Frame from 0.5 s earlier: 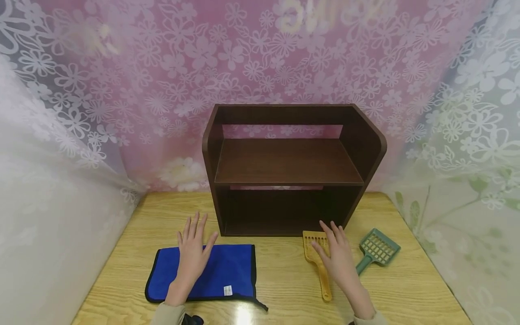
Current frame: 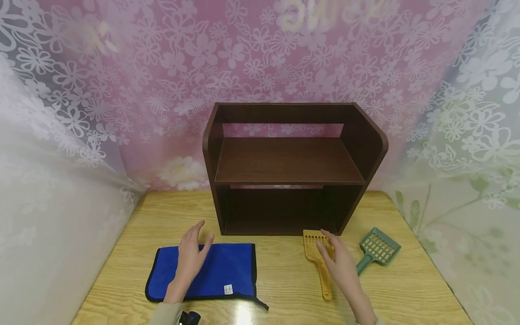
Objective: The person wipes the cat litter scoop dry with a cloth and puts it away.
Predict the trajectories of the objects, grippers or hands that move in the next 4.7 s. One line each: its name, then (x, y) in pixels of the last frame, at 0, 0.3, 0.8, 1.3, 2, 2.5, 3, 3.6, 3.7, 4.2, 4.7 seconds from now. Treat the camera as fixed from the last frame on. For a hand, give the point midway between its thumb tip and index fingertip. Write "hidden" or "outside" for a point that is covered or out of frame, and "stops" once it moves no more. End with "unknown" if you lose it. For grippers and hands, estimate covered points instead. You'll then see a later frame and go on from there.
blue cloth with black trim: (206, 272) (206, 272) (206, 272) (206, 271) (205, 271) (209, 269) (216, 265) (218, 262) (218, 262) (220, 264) (229, 253)
left hand: (215, 228) (217, 239) (214, 247) (213, 249) (213, 248) (214, 244) (218, 241) (223, 236) (222, 237) (223, 235) (225, 231)
right hand: (325, 237) (329, 243) (334, 256) (335, 265) (328, 268) (326, 271) (329, 269) (328, 268) (328, 268) (331, 265) (329, 264)

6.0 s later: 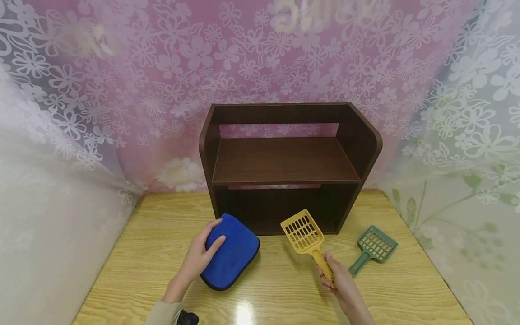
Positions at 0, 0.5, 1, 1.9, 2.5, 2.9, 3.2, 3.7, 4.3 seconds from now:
blue cloth with black trim: (230, 252) (232, 250) (229, 254) (229, 250) (250, 248) (238, 237) (234, 240) (239, 265) (276, 237)
yellow cat litter scoop: (308, 241) (303, 242) (293, 247) (282, 256) (278, 257) (278, 257) (277, 260) (277, 256) (280, 252)
left hand: (229, 228) (234, 224) (242, 225) (252, 230) (273, 242) (282, 247) (280, 242) (268, 229) (283, 235)
right hand: (327, 256) (321, 256) (314, 259) (305, 266) (299, 265) (293, 263) (292, 266) (297, 264) (297, 256)

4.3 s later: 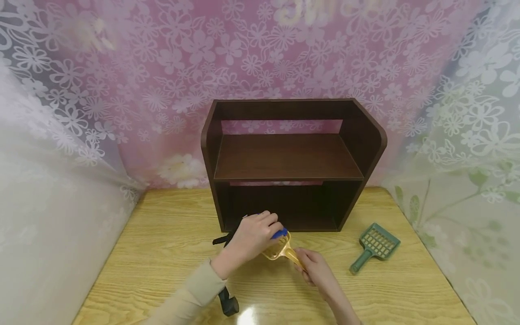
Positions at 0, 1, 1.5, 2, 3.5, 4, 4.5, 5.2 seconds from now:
blue cloth with black trim: (278, 235) (266, 220) (252, 219) (261, 230) (265, 228) (240, 252) (233, 258) (237, 251)
yellow cat litter scoop: (282, 249) (280, 241) (287, 242) (287, 236) (288, 236) (281, 243) (287, 236) (291, 233)
left hand: (285, 232) (274, 216) (289, 239) (272, 230) (274, 226) (275, 218) (270, 226) (265, 216)
right hand: (299, 253) (298, 250) (301, 247) (306, 246) (306, 249) (301, 251) (307, 245) (311, 247)

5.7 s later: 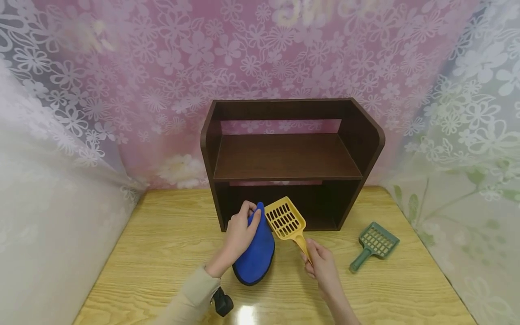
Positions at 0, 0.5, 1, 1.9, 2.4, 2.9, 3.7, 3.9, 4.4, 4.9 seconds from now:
blue cloth with black trim: (256, 252) (263, 265) (257, 258) (262, 273) (248, 264) (246, 262) (245, 265) (242, 267) (236, 259) (233, 258)
yellow cat litter scoop: (290, 227) (291, 223) (289, 225) (287, 221) (290, 228) (287, 237) (286, 239) (285, 241) (283, 255) (274, 264)
left hand: (264, 211) (276, 225) (269, 220) (285, 239) (268, 227) (265, 224) (266, 227) (264, 229) (265, 224) (275, 235)
right hand: (309, 244) (308, 239) (307, 242) (307, 239) (310, 242) (311, 249) (312, 251) (312, 253) (309, 258) (306, 265)

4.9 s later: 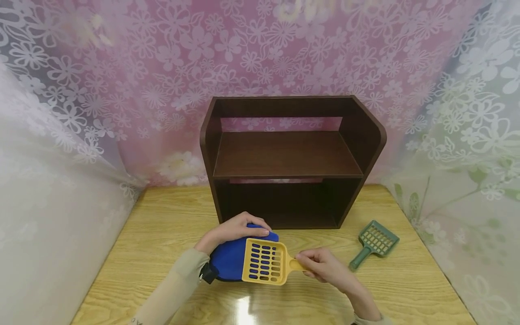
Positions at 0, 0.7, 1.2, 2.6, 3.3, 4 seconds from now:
blue cloth with black trim: (233, 256) (232, 253) (233, 258) (248, 258) (241, 257) (237, 260)
yellow cat litter scoop: (274, 263) (278, 257) (272, 259) (290, 231) (285, 243) (276, 260)
left hand: (275, 233) (264, 227) (272, 232) (267, 224) (265, 223) (274, 229)
right hand: (306, 264) (310, 259) (303, 260) (316, 243) (316, 251) (307, 260)

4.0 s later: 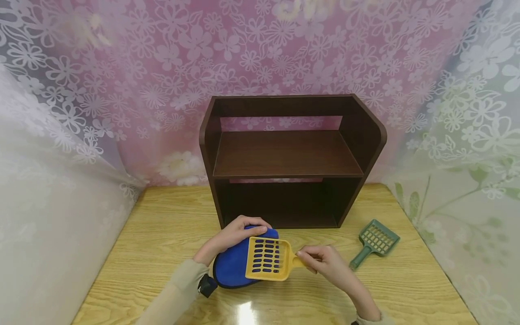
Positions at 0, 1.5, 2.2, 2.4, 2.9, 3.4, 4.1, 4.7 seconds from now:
blue cloth with black trim: (236, 260) (247, 270) (242, 255) (239, 254) (236, 256) stops
yellow cat litter scoop: (276, 260) (280, 242) (286, 230) (286, 231) (288, 227) (288, 221) (272, 183) (260, 148)
left hand: (273, 229) (274, 228) (259, 215) (253, 215) (248, 217) stops
right hand: (307, 259) (310, 250) (312, 243) (310, 244) (309, 240) (307, 235) (291, 202) (271, 160)

